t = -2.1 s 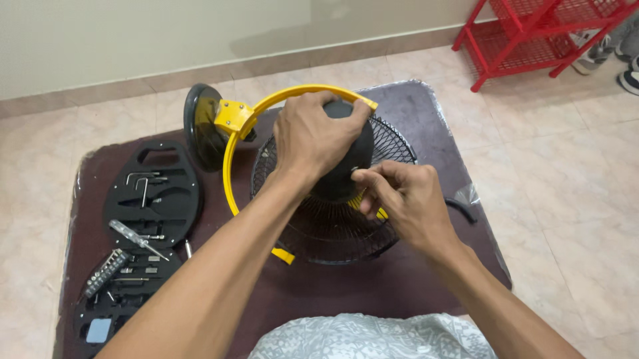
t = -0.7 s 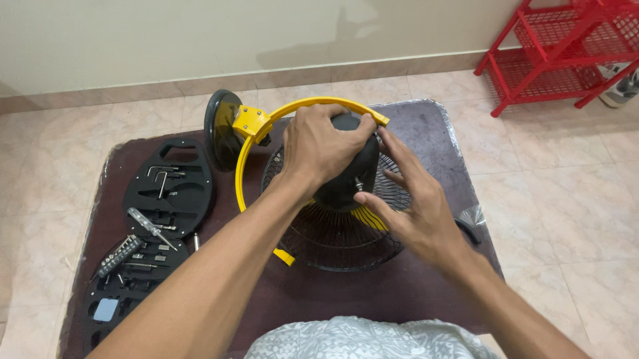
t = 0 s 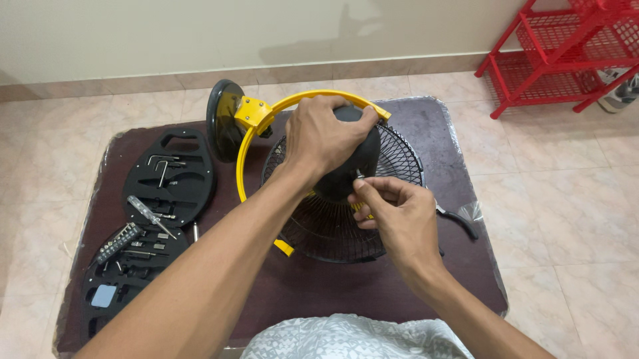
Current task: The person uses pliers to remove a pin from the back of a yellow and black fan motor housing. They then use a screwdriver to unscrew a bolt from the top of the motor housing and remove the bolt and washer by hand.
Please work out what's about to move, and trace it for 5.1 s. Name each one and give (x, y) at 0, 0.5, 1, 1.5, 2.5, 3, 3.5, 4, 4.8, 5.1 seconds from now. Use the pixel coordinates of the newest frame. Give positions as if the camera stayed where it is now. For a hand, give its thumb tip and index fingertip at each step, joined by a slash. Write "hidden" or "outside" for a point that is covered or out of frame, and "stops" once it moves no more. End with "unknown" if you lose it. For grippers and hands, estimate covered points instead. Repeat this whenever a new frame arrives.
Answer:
small silver metal nut: (360, 178) (363, 178) (365, 184) (376, 195) (400, 201) (399, 204) (401, 205) (401, 206) (386, 208) (381, 198)
left hand: (373, 111)/(360, 109) (375, 111)/(360, 109) (373, 110)/(357, 110) (371, 108)/(354, 110) (391, 210)/(397, 196) (390, 217)/(396, 197) (392, 215)/(400, 196) (391, 213)/(398, 198) (378, 209)/(385, 200) (372, 207)/(372, 195)
right hand: (358, 183)/(355, 186) (361, 182)/(358, 185) (363, 187)/(361, 192) (379, 203)/(374, 196) (414, 210)/(388, 203) (416, 209)/(384, 215) (414, 209)/(383, 213) (416, 207)/(382, 222) (398, 212)/(376, 206) (392, 202)/(377, 202)

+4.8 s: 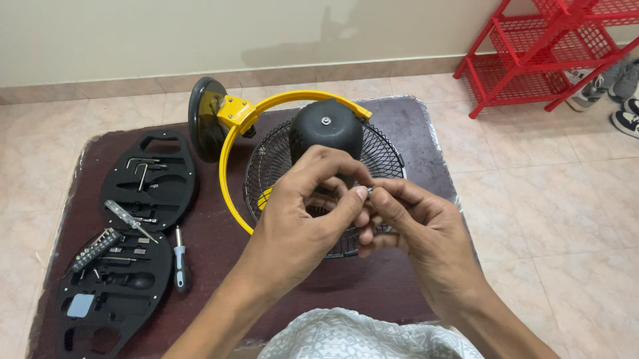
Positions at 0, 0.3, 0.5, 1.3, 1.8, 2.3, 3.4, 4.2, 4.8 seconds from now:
small silver metal nut: (368, 190) (365, 184) (356, 179) (353, 177) (349, 172) (348, 171) (347, 170) (365, 187) (393, 186)
left hand: (362, 191)/(368, 183) (356, 192)/(356, 181) (352, 183)/(353, 174) (344, 184)/(347, 176) (343, 176)/(344, 171) (342, 170)/(341, 169) (337, 176)/(333, 169) (343, 163)/(343, 175) (347, 163)/(337, 176)
right hand: (380, 196)/(360, 192) (375, 189)/(361, 191) (366, 185)/(353, 185) (363, 185)/(354, 181) (360, 180)/(352, 177) (357, 181)/(349, 180) (357, 174)/(349, 178) (374, 189)/(365, 195) (402, 187)/(397, 189)

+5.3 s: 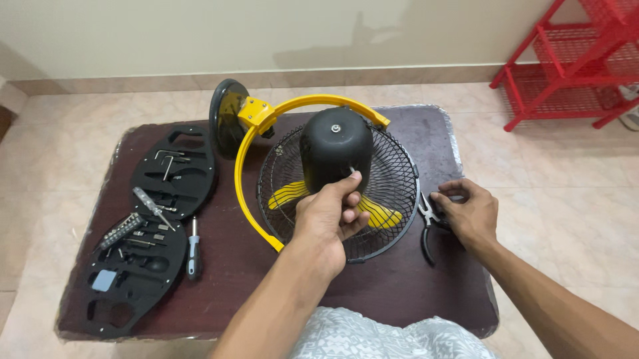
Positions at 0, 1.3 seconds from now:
left hand: (357, 175)/(350, 189) (354, 189)/(363, 190)
right hand: (434, 196)/(442, 190) (358, 175)/(351, 190)

